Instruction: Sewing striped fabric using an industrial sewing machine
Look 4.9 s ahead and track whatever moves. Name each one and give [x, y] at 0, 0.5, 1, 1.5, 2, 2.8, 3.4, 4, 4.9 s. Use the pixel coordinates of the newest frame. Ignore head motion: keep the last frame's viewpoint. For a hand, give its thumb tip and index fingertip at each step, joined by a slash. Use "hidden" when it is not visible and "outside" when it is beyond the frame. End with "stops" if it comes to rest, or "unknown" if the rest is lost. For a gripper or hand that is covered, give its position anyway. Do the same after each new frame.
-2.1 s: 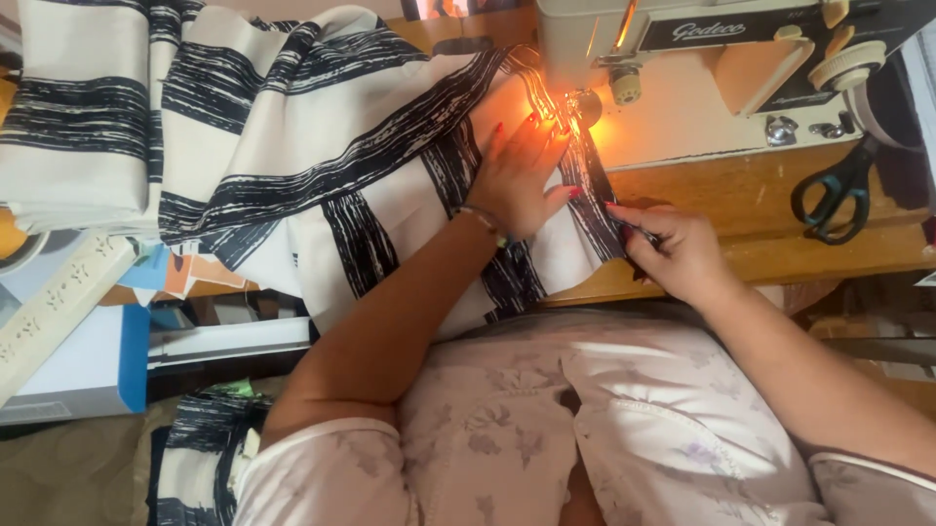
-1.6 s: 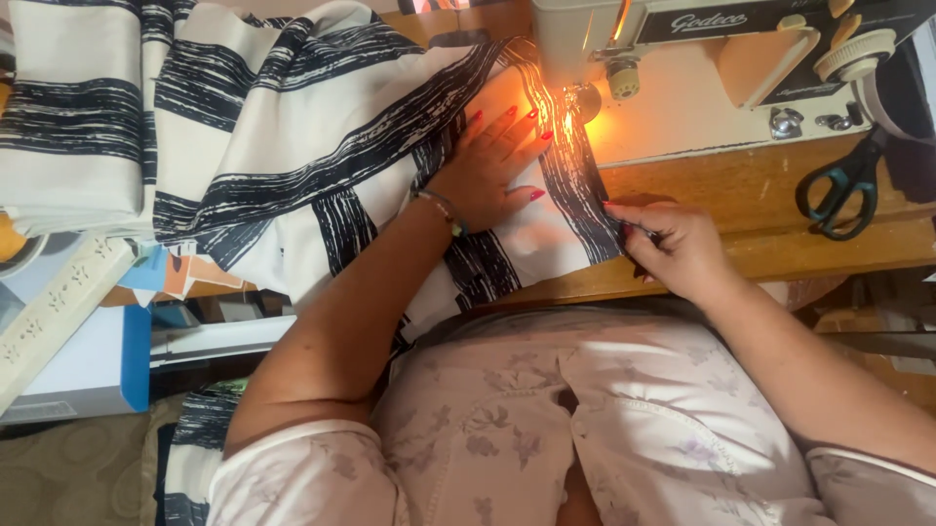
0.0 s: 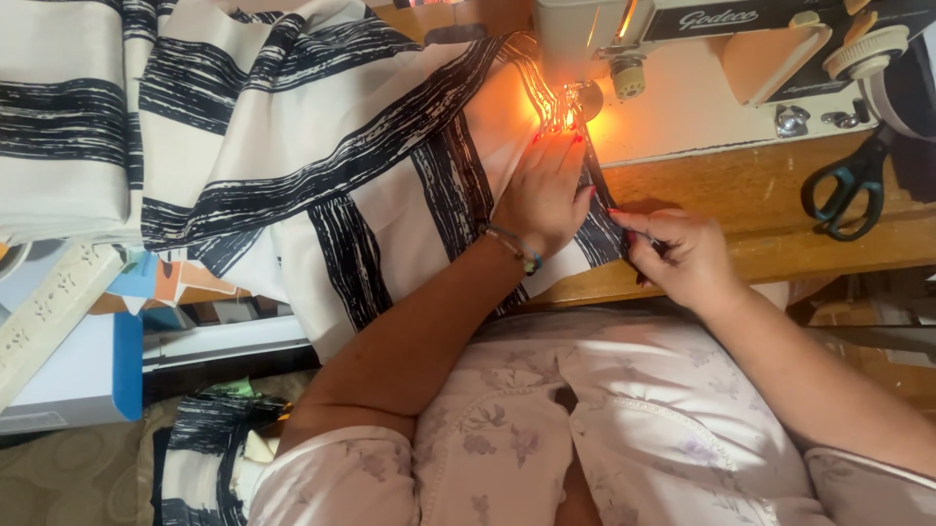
left hand: [593, 189]/[585, 144] [591, 193]/[585, 152] [594, 207]/[586, 164] [598, 222]/[600, 185] [577, 179]/[571, 145] [585, 193]/[574, 195] [582, 169]/[579, 158] [580, 188]/[575, 144] [577, 201]/[579, 167]
right hand: [633, 239]/[619, 215] [615, 258]/[608, 238] [602, 152]/[599, 160] [601, 154]/[606, 166] [606, 155]/[607, 169] [598, 163]/[601, 175] [596, 171]/[604, 172] [598, 183]/[598, 168] [588, 205]/[591, 199]

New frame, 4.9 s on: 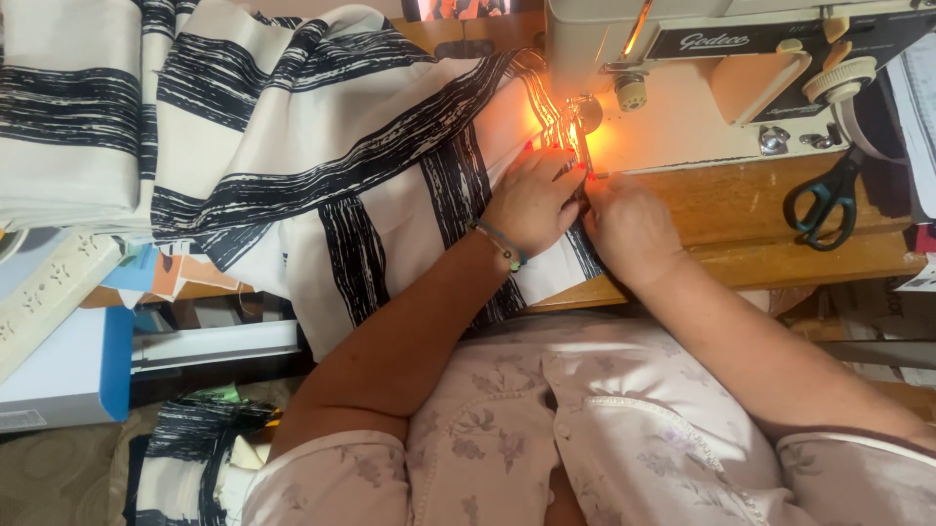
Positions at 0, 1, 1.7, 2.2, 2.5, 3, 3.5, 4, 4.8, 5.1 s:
left hand: [583, 204]/[585, 171] [577, 209]/[585, 169] [575, 197]/[584, 159] [575, 188]/[582, 152] [574, 185]/[574, 152] [574, 173]/[573, 146] [578, 172]/[588, 151] [587, 193]/[602, 170] [578, 203]/[600, 177] [578, 203]/[599, 176]
right hand: [592, 208]/[595, 203] [587, 213]/[596, 208] [586, 204]/[591, 195] [588, 196]/[593, 190] [587, 189]/[593, 186] [588, 175]/[590, 169] [598, 191]/[597, 180] [611, 217]/[606, 198] [611, 206]/[610, 196] [616, 205]/[619, 183]

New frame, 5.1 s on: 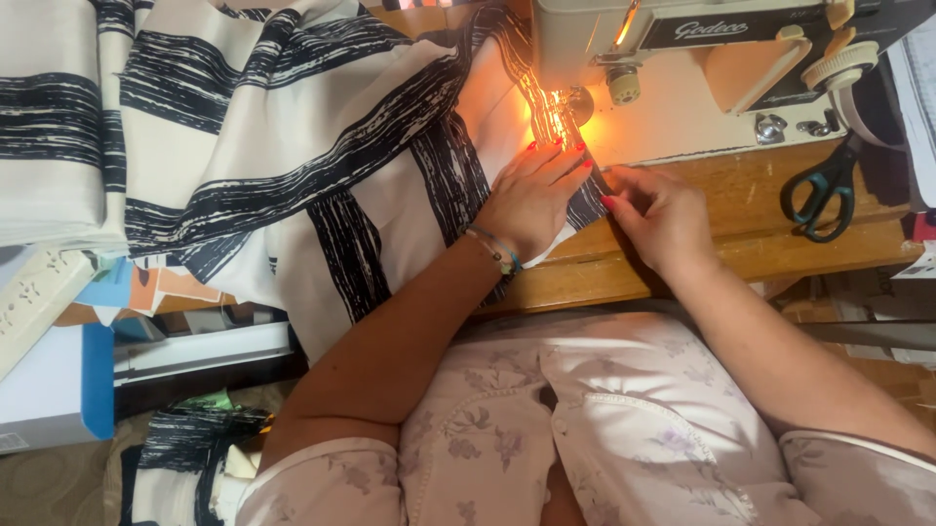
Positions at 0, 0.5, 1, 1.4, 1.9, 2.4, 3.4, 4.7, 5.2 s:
left hand: [567, 198]/[587, 170] [569, 199]/[584, 162] [571, 207]/[593, 181] [571, 222]/[594, 214] [573, 204]/[589, 194] [584, 238]/[597, 195] [577, 240]/[597, 197] [571, 243]/[587, 198] [568, 239]/[582, 190]
right hand: [605, 200]/[609, 177] [603, 209]/[609, 187] [605, 208]/[606, 191] [606, 216]/[608, 210] [599, 219]/[603, 218] [612, 238]/[608, 230] [613, 229]/[599, 223] [582, 169]/[565, 165] [585, 165]/[564, 157]

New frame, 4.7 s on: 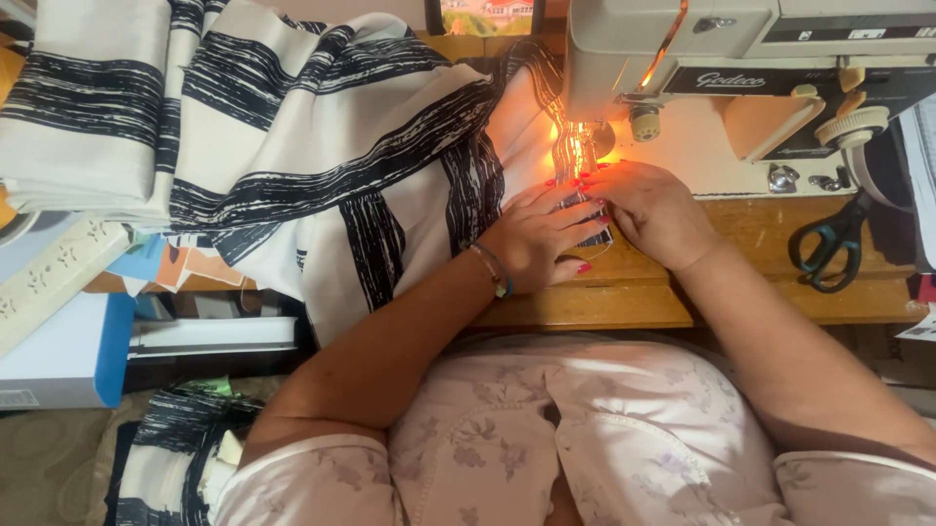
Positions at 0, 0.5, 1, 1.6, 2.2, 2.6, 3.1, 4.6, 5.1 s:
left hand: [582, 265]/[602, 224] [580, 262]/[597, 216] [581, 262]/[599, 208] [578, 263]/[590, 208] [575, 259]/[594, 205] [577, 256]/[595, 198] [581, 252]/[596, 190] [582, 219]/[588, 175] [572, 184]/[570, 182]
right hand: [599, 196]/[583, 191] [603, 193]/[584, 183] [606, 173]/[606, 163] [579, 163]/[600, 160] [594, 172]/[598, 179] [605, 178]/[602, 170] [615, 174]/[608, 165] [608, 181]/[604, 184] [611, 182]/[617, 190]

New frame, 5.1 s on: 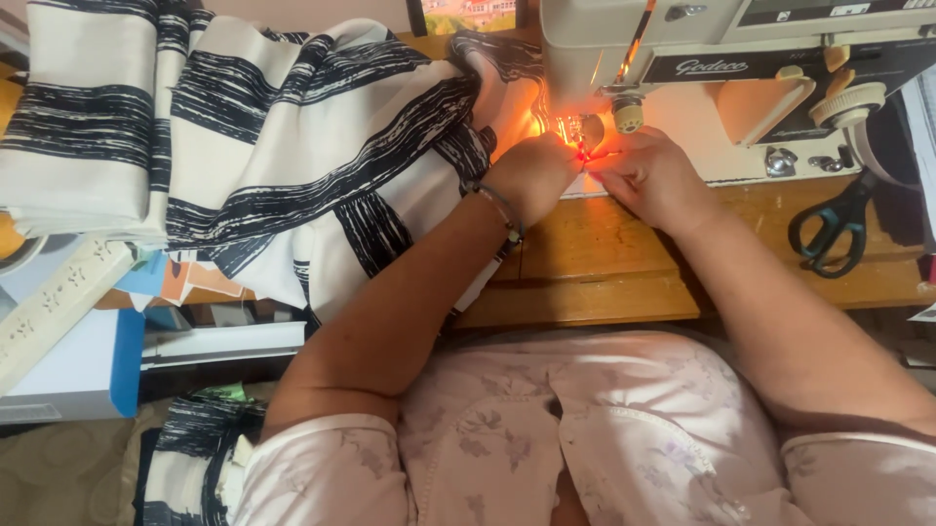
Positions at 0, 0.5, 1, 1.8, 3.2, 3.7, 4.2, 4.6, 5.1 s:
left hand: [562, 179]/[560, 177] [576, 165]/[561, 173] [571, 165]/[552, 175] [573, 166]/[554, 174] [569, 166]/[550, 177] [575, 160]/[571, 159] [568, 155]/[563, 156] [568, 153]/[566, 159] [565, 157]/[574, 160]
right hand: [598, 176]/[604, 184] [591, 179]/[592, 170] [585, 171]/[598, 172] [582, 172]/[600, 177] [592, 169]/[599, 163] [590, 155]/[602, 154] [593, 164]/[602, 158] [584, 159]/[600, 146] [602, 157]/[610, 150]

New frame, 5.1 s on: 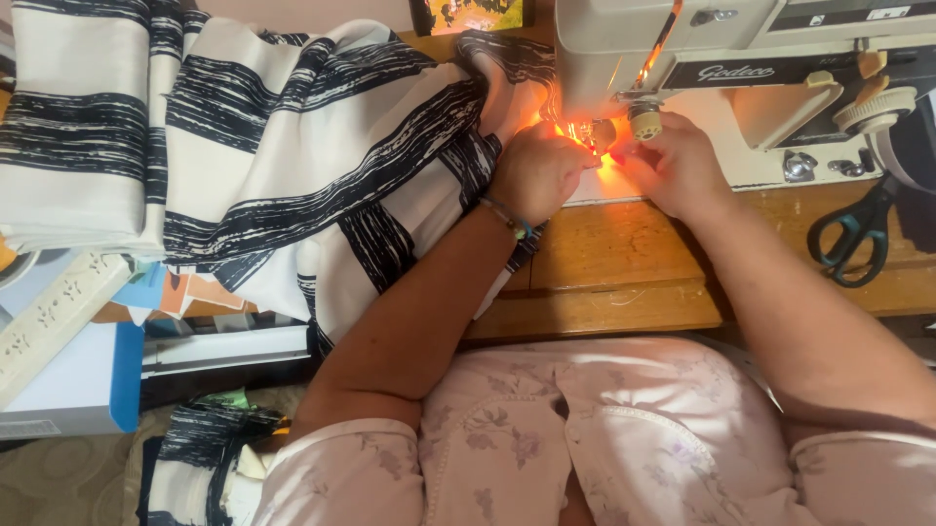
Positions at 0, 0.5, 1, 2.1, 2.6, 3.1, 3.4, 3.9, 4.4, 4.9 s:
left hand: [580, 163]/[589, 167] [581, 164]/[586, 169] [593, 164]/[582, 161] [582, 150]/[566, 153] [586, 155]/[568, 159] [587, 157]/[566, 151] [589, 155]/[568, 152] [590, 153]/[571, 152] [565, 169]/[558, 156] [526, 152]/[519, 145]
right hand: [618, 163]/[626, 156] [600, 164]/[619, 170] [596, 155]/[608, 159] [606, 143]/[595, 135] [600, 148]/[605, 139] [631, 153]/[638, 160] [611, 182]/[605, 177] [613, 188]/[603, 167] [616, 183]/[599, 164] [616, 178]/[602, 164]

